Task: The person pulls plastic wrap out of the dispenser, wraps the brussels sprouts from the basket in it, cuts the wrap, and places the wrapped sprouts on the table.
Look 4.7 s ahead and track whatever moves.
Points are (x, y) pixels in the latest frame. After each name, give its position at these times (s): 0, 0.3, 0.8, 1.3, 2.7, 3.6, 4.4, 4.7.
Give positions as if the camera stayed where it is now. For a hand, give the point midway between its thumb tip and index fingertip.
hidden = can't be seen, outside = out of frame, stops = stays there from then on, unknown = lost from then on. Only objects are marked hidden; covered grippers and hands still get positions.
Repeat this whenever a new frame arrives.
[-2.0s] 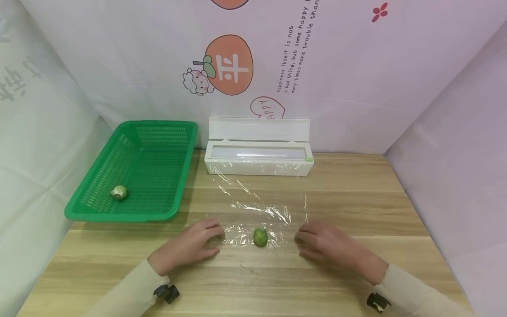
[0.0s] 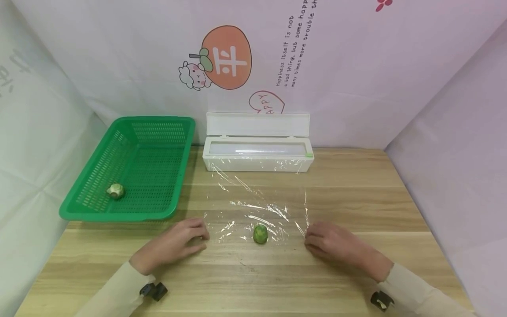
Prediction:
green brussels sprout: (260, 234) (260, 234) (260, 233) (257, 227) (258, 207) stops
clear plastic wrap sheet: (257, 209) (257, 209) (258, 206) (258, 203) (258, 193) stops
left hand: (212, 245) (212, 241) (212, 234) (212, 229) (219, 197) (217, 199) (218, 198) (215, 194)
right hand: (311, 245) (311, 240) (313, 234) (314, 228) (312, 203) (319, 202) (310, 201) (310, 200)

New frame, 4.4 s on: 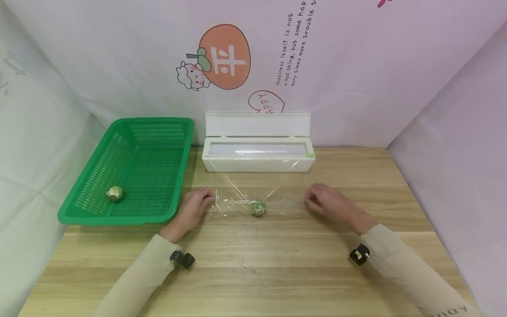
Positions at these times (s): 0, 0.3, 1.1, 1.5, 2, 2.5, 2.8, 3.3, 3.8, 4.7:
green brussels sprout: (258, 208) (259, 208) (259, 208) (259, 209) (257, 206) (258, 201) (259, 199) (257, 194) (259, 193) (256, 185)
clear plastic wrap sheet: (259, 195) (259, 195) (258, 192) (258, 190) (258, 189) (258, 187) (258, 185) stops
left hand: (218, 199) (215, 196) (260, 209) (263, 209) (262, 207) (264, 203) (262, 201) (261, 195) (263, 194) (261, 187)
right hand: (312, 202) (311, 200) (277, 206) (264, 210) (264, 206) (265, 204) (263, 201) (264, 198) (264, 192) (262, 188)

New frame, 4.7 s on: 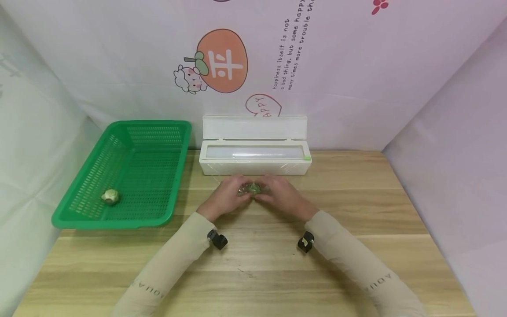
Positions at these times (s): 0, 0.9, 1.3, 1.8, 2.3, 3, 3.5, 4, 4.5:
clear plastic wrap sheet: (254, 184) (254, 182) (254, 181) (255, 180) (255, 180) (232, 184) stops
left hand: (258, 190) (259, 186) (259, 185) (260, 183) (260, 182) (256, 182) (260, 173) (280, 164) (297, 159)
right hand: (259, 191) (259, 186) (259, 184) (260, 184) (263, 181) (294, 170) (316, 160) (311, 156) (307, 155)

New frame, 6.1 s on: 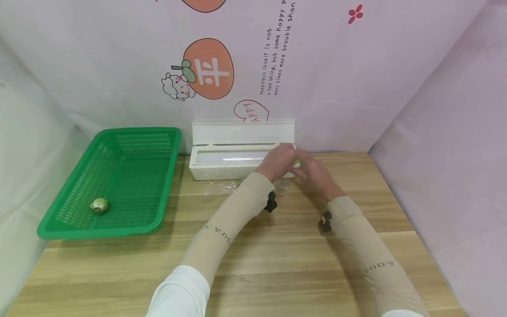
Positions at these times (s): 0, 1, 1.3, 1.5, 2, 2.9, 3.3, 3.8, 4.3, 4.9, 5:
small green slide cutter: (297, 163) (296, 162) (296, 162) (296, 162) (295, 162) (293, 163) (279, 162) (260, 162) (248, 163) (227, 163) (222, 163)
left hand: (300, 161) (295, 161) (295, 161) (293, 162) (301, 160) (297, 163) (284, 164) (265, 164) (253, 163) (233, 164) (228, 164)

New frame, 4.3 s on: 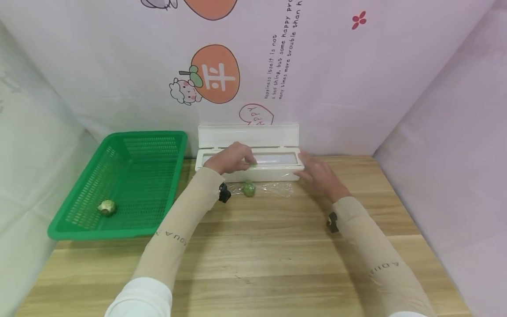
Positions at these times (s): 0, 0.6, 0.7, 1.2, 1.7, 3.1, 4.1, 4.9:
small green slide cutter: (253, 166) (232, 166) (227, 166) (224, 166) (225, 166) hidden (199, 166) (199, 166)
left hand: (258, 166) (238, 167) (233, 167) (230, 167) (231, 167) (217, 160) (250, 190) (253, 189)

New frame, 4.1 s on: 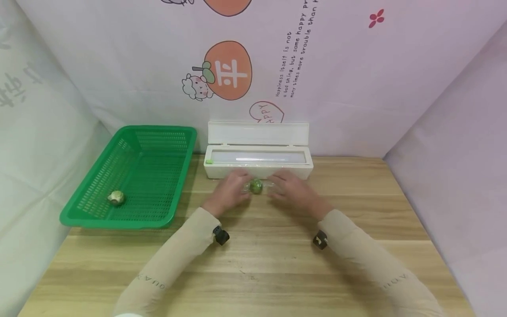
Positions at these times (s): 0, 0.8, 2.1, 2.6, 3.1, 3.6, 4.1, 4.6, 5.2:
green brussels sprout: (256, 187) (256, 186) (260, 216) (260, 225) (261, 222) (260, 216) (260, 211) (260, 210) (261, 202)
clear plastic wrap sheet: (258, 187) (258, 185) (260, 204) (260, 216) (261, 217) (261, 214) (261, 210) (259, 208) (261, 202)
left hand: (257, 187) (261, 187) (266, 219) (265, 227) (265, 223) (265, 217) (265, 214) (265, 206) (267, 203)
right hand: (273, 187) (263, 186) (268, 217) (268, 228) (266, 224) (265, 220) (266, 211) (267, 213) (266, 205)

